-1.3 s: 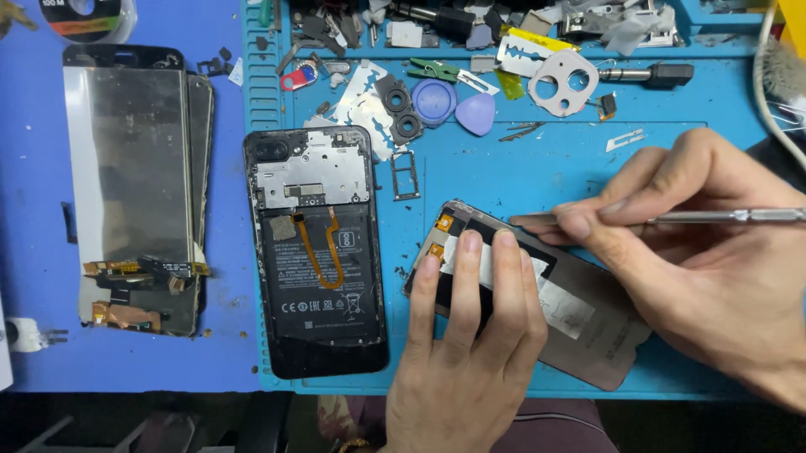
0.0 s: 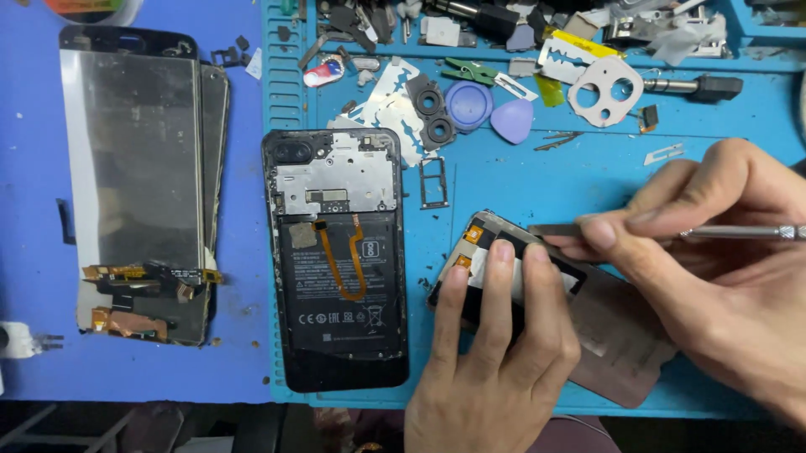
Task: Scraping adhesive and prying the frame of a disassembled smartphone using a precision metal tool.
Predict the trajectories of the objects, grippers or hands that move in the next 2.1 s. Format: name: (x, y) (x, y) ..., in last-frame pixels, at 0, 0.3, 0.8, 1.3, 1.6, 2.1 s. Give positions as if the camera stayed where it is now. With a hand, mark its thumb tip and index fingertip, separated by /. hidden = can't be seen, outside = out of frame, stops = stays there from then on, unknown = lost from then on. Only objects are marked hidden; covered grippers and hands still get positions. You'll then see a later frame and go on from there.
silver precision knife: (686, 232) (677, 228) (672, 228) (669, 226) (651, 209) (641, 204)
right hand: (581, 219)/(657, 237) (577, 218)/(647, 233) (565, 215)/(632, 231) (561, 218)/(631, 231) (548, 209)/(619, 219) (547, 201)/(612, 216)

